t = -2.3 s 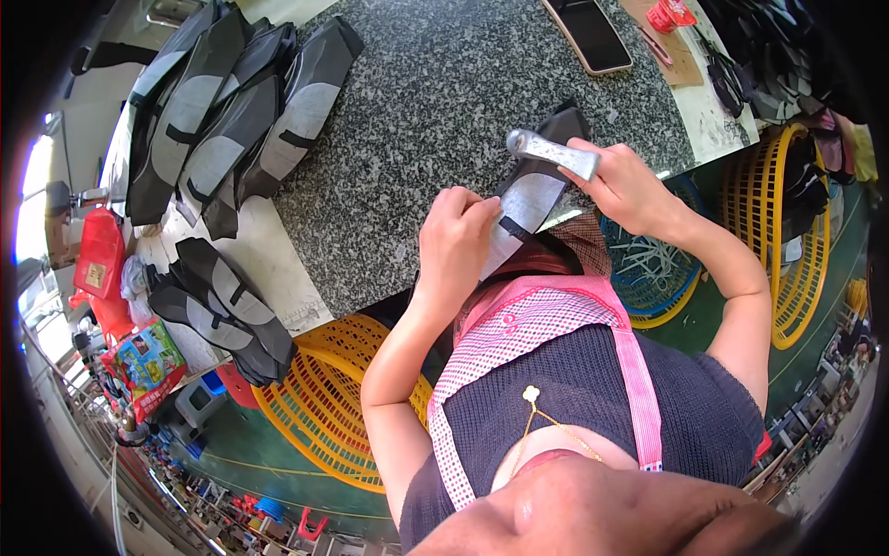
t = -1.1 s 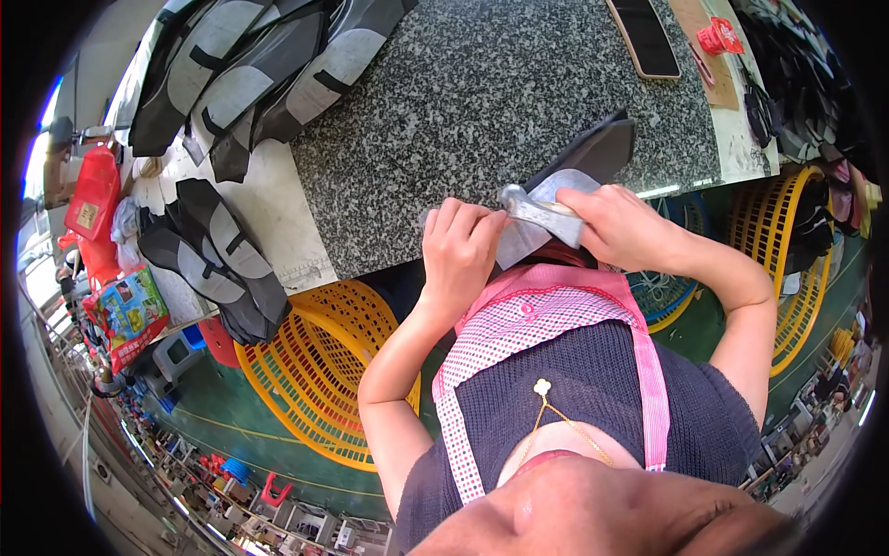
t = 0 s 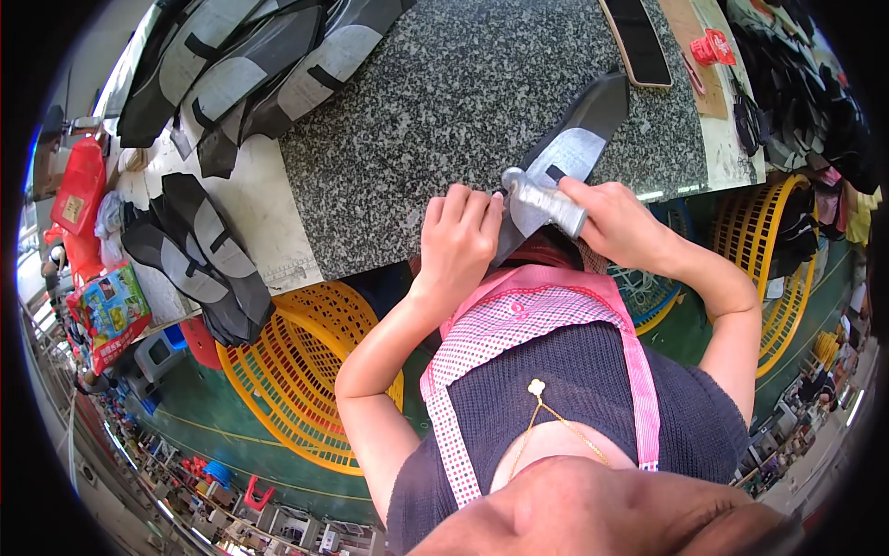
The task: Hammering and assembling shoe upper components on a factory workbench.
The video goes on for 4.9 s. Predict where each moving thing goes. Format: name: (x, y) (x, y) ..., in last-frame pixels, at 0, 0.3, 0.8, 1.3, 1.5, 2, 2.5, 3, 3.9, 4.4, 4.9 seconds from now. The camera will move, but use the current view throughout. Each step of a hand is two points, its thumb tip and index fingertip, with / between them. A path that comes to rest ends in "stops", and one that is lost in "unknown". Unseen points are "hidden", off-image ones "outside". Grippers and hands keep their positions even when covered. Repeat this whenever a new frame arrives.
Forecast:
metal hammer with wooden handle: (546, 203) (544, 198) (542, 193) (520, 236) (525, 209) (512, 222) (498, 232) (644, 76) (337, 28) stops
black and grey shoe upper: (558, 172) (551, 174) (549, 180) (544, 183) (542, 181) (543, 185) (539, 178) (179, 243) hidden hidden (213, 246)
left hand: (493, 222)/(497, 201) (488, 220)/(488, 205) (474, 236)/(476, 222) (463, 238)/(454, 225) (465, 237)/(459, 229) (469, 254)/(466, 238) (518, 254)/(520, 230) (232, 297)/(212, 281) outside (207, 9)/outside unknown
right hand: (569, 215)/(569, 199) (561, 215)/(563, 202) (551, 220)/(556, 210) (541, 243)/(543, 230) (540, 227)/(544, 220) (530, 235)/(534, 219) (524, 231)/(512, 217) (653, 71)/(625, 98) (332, 30)/(363, 45) (328, 34)/(360, 46) (332, 25)/(361, 39)

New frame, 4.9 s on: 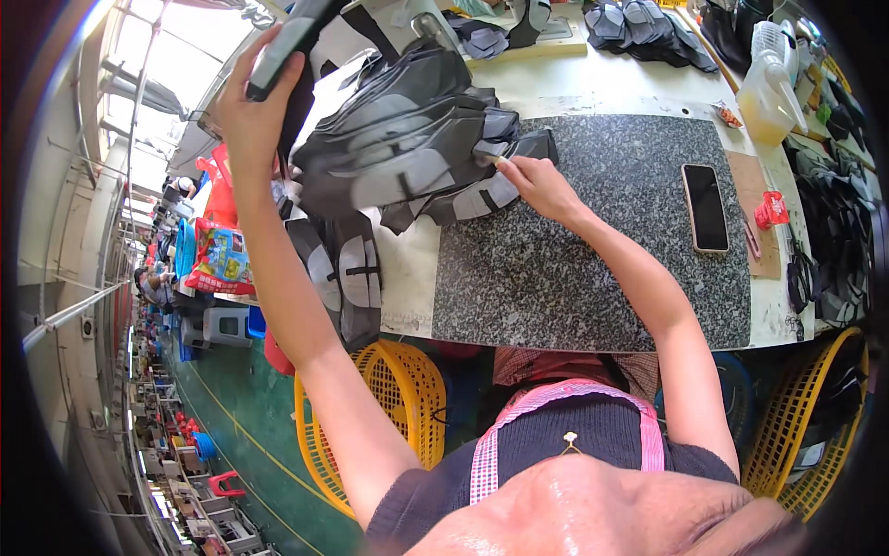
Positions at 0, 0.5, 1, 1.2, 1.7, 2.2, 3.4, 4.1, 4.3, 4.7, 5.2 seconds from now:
metal hammer with wooden handle: (500, 163) (618, 180) (596, 185) (594, 183) (603, 179) (656, 327) (653, 310) (648, 318) (633, 319) (629, 324) (641, 313)
black and grey shoe upper: (283, 50) (536, 245) (523, 240) (525, 185) (477, 280) (569, 336) (576, 344) (582, 353) (581, 353) (575, 355) (585, 356)
black and grey shoe upper: (292, 58) (543, 222) (527, 237) stops
left hand: (314, 62)/(295, 32) (527, 267)/(530, 218) (549, 225)/(556, 210) (499, 182)/(499, 183) (468, 325)/(462, 282) (610, 318)/(611, 296) (606, 317)/(604, 310) (592, 331)/(600, 324) (589, 333)/(597, 325) (588, 328)/(586, 324) (590, 335)/(594, 329)
right hand: (501, 162)/(517, 178) (618, 156)/(609, 186) (595, 187)/(609, 204) (592, 187)/(606, 202) (603, 182)/(616, 202) (659, 337)/(660, 337) (655, 325)/(661, 329) (646, 331)/(650, 332) (642, 333)/(651, 333) (635, 339)/(647, 337) (648, 327)/(655, 325)

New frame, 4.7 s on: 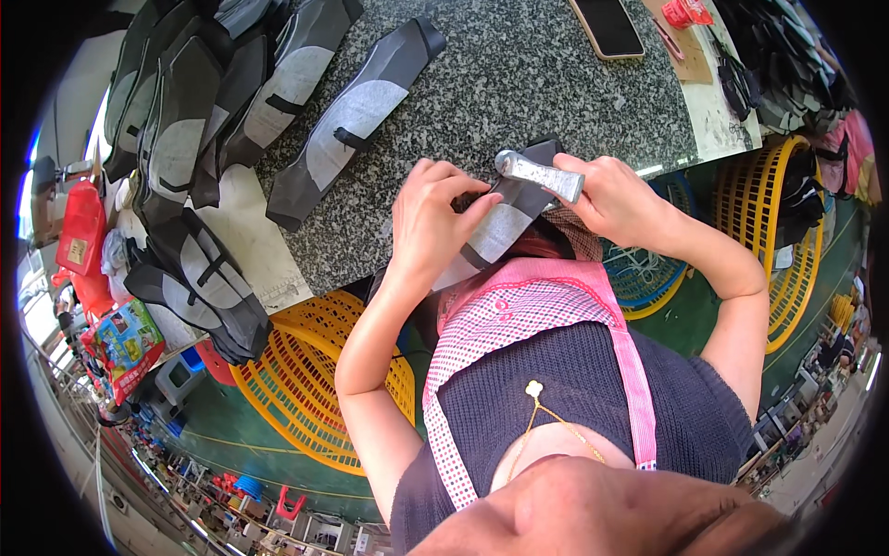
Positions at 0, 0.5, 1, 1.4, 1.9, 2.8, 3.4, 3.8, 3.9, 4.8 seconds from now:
metal hammer with wooden handle: (540, 174) (552, 156) (554, 146) (575, 144) (575, 178) (586, 108) (547, 146) (544, 169) (521, 204) (554, 153)
black and grey shoe upper: (486, 236) (499, 232) (505, 217) (517, 208) (513, 215) (519, 179) (515, 189) (518, 190) (525, 185) (525, 169)
left hand: (488, 196)/(483, 191) (494, 203)/(496, 194) (499, 189)/(496, 178) (492, 199)/(500, 181) (481, 223)/(488, 204) (491, 182)/(490, 172) (481, 204)/(480, 190) (474, 220)/(479, 199) (472, 215)/(473, 199) (472, 207)/(474, 195)
right hand: (556, 191)/(570, 182) (569, 172)/(577, 165) (573, 162)/(581, 159) (574, 176)/(581, 165) (573, 201)/(574, 187) (571, 139)/(566, 133) (551, 168)/(556, 164) (546, 195)/(542, 183) (543, 208)/(547, 196) (552, 190)/(552, 178)

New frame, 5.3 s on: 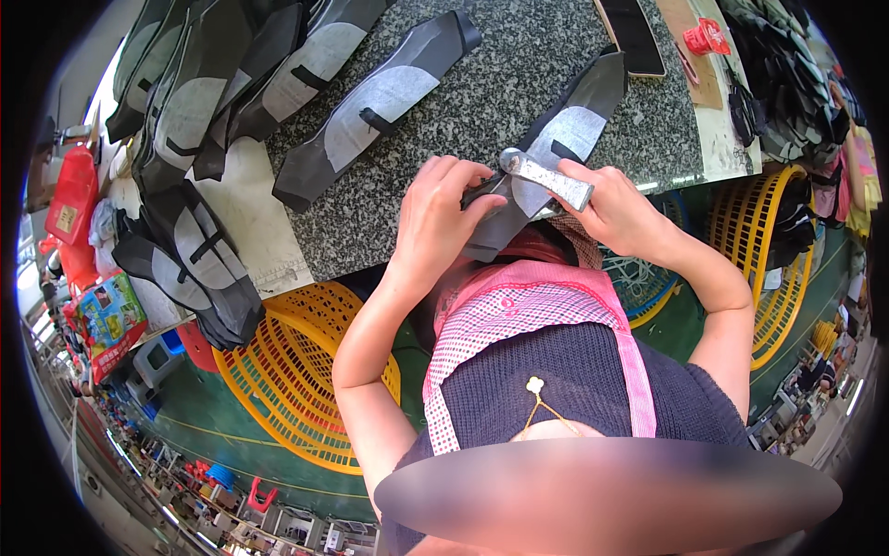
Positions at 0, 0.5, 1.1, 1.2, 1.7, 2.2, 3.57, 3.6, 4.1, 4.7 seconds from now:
metal hammer with wooden handle: (547, 178) (541, 185) (538, 189) (538, 189) (539, 189) (539, 185) (521, 194) (523, 187) (520, 211) (521, 202)
black and grey shoe upper: (557, 153) (561, 151) (562, 148) (563, 148) (561, 149) (562, 147) (542, 161) stops
left hand: (498, 201)/(484, 189) (490, 199)/(482, 192) (486, 193)/(480, 188) (482, 194)/(477, 188) (479, 195)/(473, 188) (482, 190)/(478, 184) (467, 220)/(458, 209) (463, 219)/(452, 209) (467, 220)/(457, 217) (469, 224)/(460, 218)
right hand: (563, 197)/(566, 185) (557, 203)/(563, 188) (551, 204)/(559, 190) (551, 204)/(559, 191) (555, 207)/(558, 189) (556, 201)/(561, 186) (538, 215)/(539, 206) (537, 213)/(539, 205) (542, 213)/(542, 199) (535, 212)/(537, 196)

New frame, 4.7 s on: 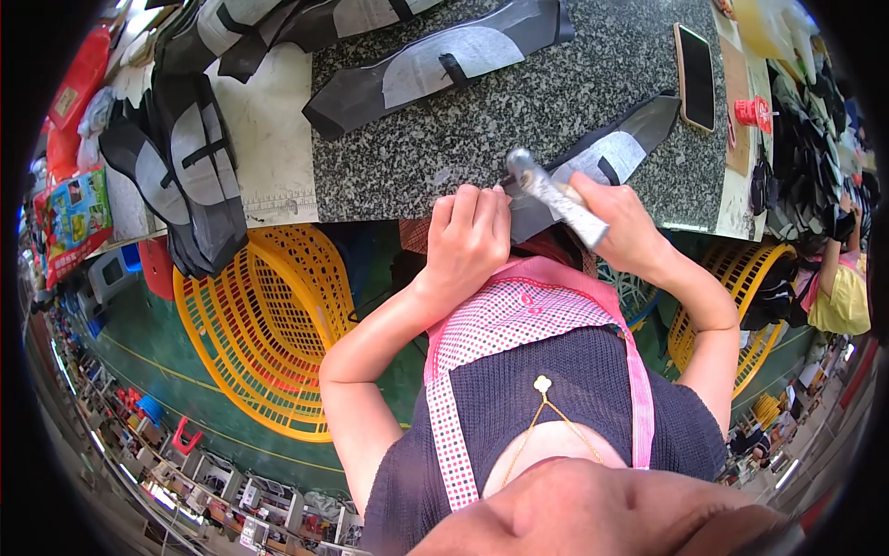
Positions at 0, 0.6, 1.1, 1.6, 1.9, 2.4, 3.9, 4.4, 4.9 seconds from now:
metal hammer with wooden handle: (558, 199) (543, 174) (700, 131) (624, 81) (656, 167) (618, 198) (601, 172) (599, 173) (602, 184)
black and grey shoe upper: (594, 167) (591, 157) (165, 135) (177, 159) stops
black and grey shoe upper: (449, 63) (449, 63) (449, 63) (439, 59) (492, 209) (505, 198) (507, 212) (518, 216) (519, 220)
left hand: (500, 205)/(494, 196) (531, 228)/(540, 199) (207, 212)/(189, 190) (479, 24)/(465, 12) (561, 183)/(553, 162) (560, 167)/(566, 146) (541, 174)/(541, 166) (532, 192)/(531, 182) (514, 202)/(523, 192)
right hand: (569, 213)/(575, 198) (559, 192)/(564, 186) (713, 129)/(680, 136) (627, 93)/(616, 120) (645, 185)/(634, 169) (620, 213)/(614, 208) (610, 192)/(612, 190) (607, 193)/(613, 192) (602, 204)/(609, 203)

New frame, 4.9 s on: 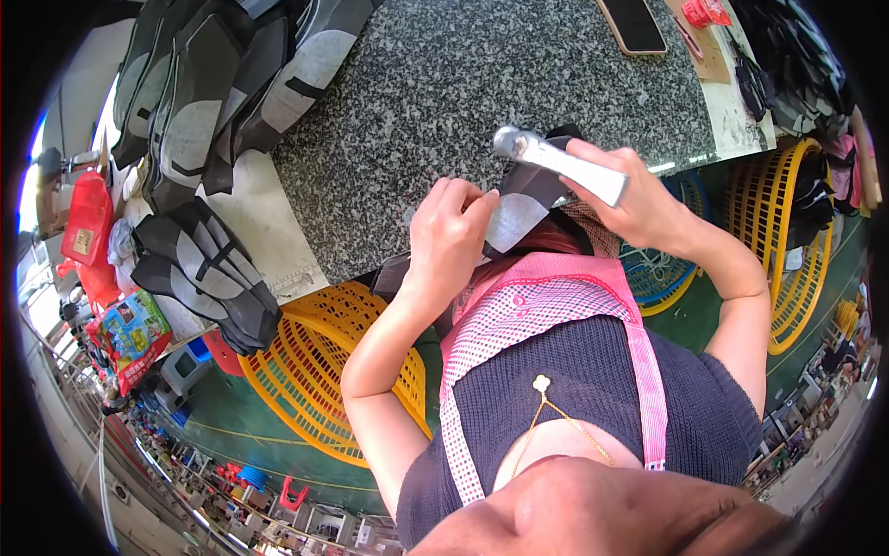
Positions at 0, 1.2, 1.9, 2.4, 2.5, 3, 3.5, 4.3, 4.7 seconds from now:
metal hammer with wooden handle: (560, 163) (575, 151) (546, 174) (535, 174) (536, 171) (553, 164) (568, 146) (548, 169) (541, 171)
black and grey shoe upper: (503, 225) (540, 180) (537, 188) (529, 198) (526, 197) (561, 138) (562, 137) (559, 144) (557, 143)
left hand: (489, 210)/(494, 199) (506, 179)/(514, 164) (493, 197)/(492, 187) (472, 227)/(472, 217) (472, 232)/(474, 219) (507, 180)/(508, 165) (495, 200)/(500, 180) (481, 217)/(480, 198) (475, 219)/(463, 215)
right hand: (565, 184)/(577, 178) (582, 165)/(587, 157) (562, 191)/(565, 180) (552, 197)/(556, 187) (550, 198)/(554, 186) (574, 176)/(576, 161) (580, 174)/(581, 160) (553, 200)/(562, 187) (553, 199)/(556, 186)

